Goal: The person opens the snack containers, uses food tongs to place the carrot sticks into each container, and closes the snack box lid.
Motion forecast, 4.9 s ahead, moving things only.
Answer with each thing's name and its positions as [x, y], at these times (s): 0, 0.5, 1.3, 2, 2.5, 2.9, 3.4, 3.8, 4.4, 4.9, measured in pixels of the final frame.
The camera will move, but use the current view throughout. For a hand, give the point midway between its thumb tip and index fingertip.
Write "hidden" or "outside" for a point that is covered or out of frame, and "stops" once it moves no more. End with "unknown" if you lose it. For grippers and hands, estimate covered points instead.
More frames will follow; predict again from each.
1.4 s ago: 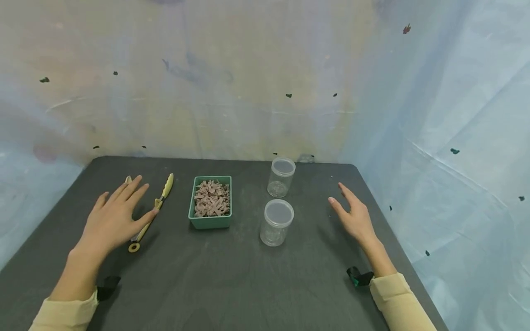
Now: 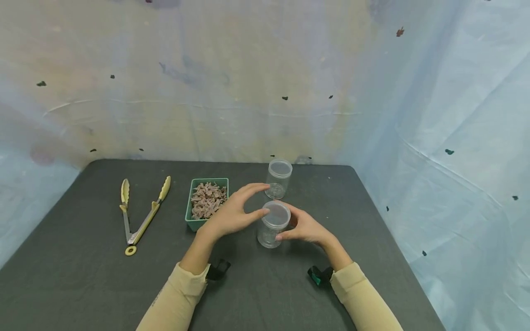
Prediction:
left hand: [266, 200] [273, 215] [274, 216] [269, 219] [271, 218] stops

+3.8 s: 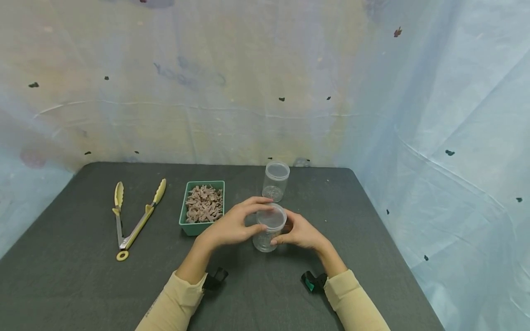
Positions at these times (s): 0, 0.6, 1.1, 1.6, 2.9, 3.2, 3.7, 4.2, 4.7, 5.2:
round translucent plastic lid: [272, 216] [271, 216] [271, 216] [271, 216] [265, 208] [249, 213] [236, 231] [236, 255] stops
left hand: [268, 220] [269, 219] [269, 220] [272, 217] [262, 210] [248, 215] [234, 235] [233, 258] [232, 260] [240, 226]
right hand: [266, 228] [266, 227] [266, 227] [265, 227] [266, 228] [265, 228] [265, 229] [265, 228] [265, 229] [280, 205]

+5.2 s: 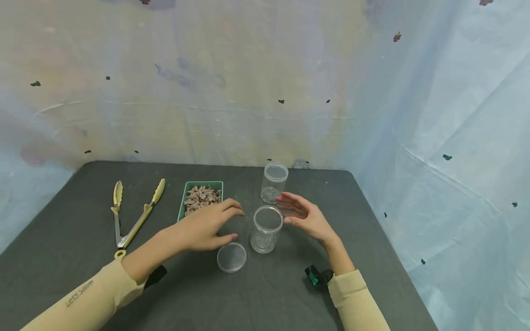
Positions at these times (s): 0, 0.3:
left hand: [238, 227] [249, 185]
right hand: [278, 207] [291, 182]

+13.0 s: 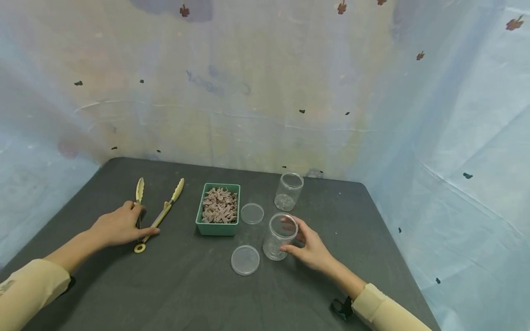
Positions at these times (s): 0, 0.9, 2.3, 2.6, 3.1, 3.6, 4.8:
yellow and steel food tongs: [152, 215] [142, 200] [152, 193] [164, 197] [179, 201] [185, 196] [190, 192]
left hand: [147, 222] [126, 205] [143, 197] [158, 201] [176, 204] [180, 200] [181, 198]

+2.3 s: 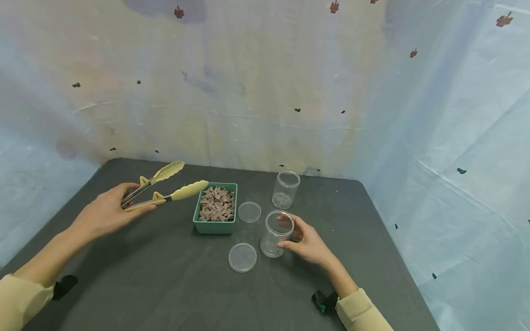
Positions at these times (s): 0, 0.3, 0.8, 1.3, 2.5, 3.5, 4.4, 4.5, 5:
yellow and steel food tongs: [149, 192] [162, 196] [176, 199] [182, 195] [187, 191] [183, 188] [212, 186] [217, 188] [237, 203]
small bunch of brownish snack sticks: hidden hidden hidden hidden [225, 194] [227, 190] [261, 188] [267, 189] [285, 211]
left hand: [140, 196] [155, 200] [173, 203] [177, 199] [178, 197] [174, 194] [201, 194] [205, 195] [224, 209]

